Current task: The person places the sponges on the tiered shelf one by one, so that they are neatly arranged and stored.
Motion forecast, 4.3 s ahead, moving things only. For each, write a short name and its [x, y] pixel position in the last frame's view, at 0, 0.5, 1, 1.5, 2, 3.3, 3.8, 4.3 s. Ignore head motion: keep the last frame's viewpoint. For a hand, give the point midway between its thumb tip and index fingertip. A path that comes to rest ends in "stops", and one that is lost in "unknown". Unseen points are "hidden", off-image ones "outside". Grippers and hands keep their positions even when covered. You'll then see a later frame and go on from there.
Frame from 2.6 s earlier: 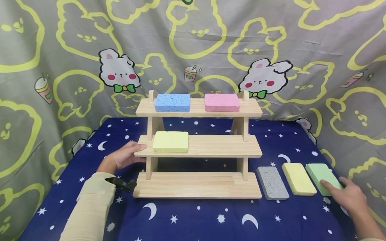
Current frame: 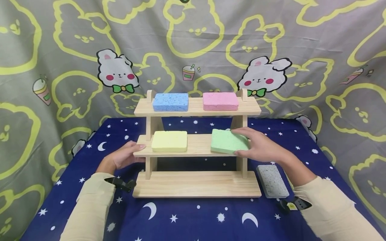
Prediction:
green sponge: [230, 142] [223, 141] stops
right hand: [234, 142] [226, 142] [225, 141] [227, 140] [237, 136] [295, 156] [304, 173] [301, 179]

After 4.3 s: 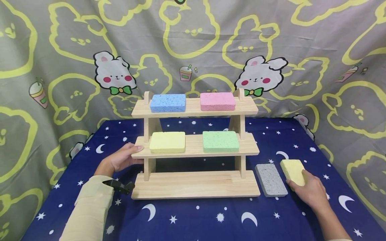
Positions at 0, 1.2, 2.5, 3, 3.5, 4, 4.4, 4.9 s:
yellow sponge: [295, 174] [269, 178] [189, 184] [171, 184] [166, 183] stops
right hand: [299, 177] [273, 182] [192, 188] [174, 186] [168, 185] [171, 185] [191, 181] [219, 183]

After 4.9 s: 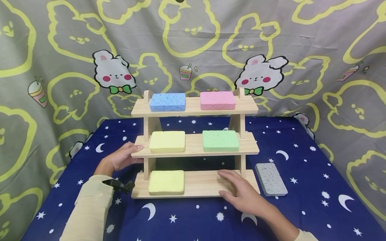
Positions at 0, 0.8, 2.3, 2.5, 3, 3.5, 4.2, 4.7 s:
gray speckled sponge: [271, 179] [271, 179] [267, 176] [268, 176] [259, 179] [232, 181] [222, 181] [222, 180]
right hand: [219, 183] [262, 173] [273, 178] [274, 178] [261, 181] [235, 182] [223, 182] [223, 181]

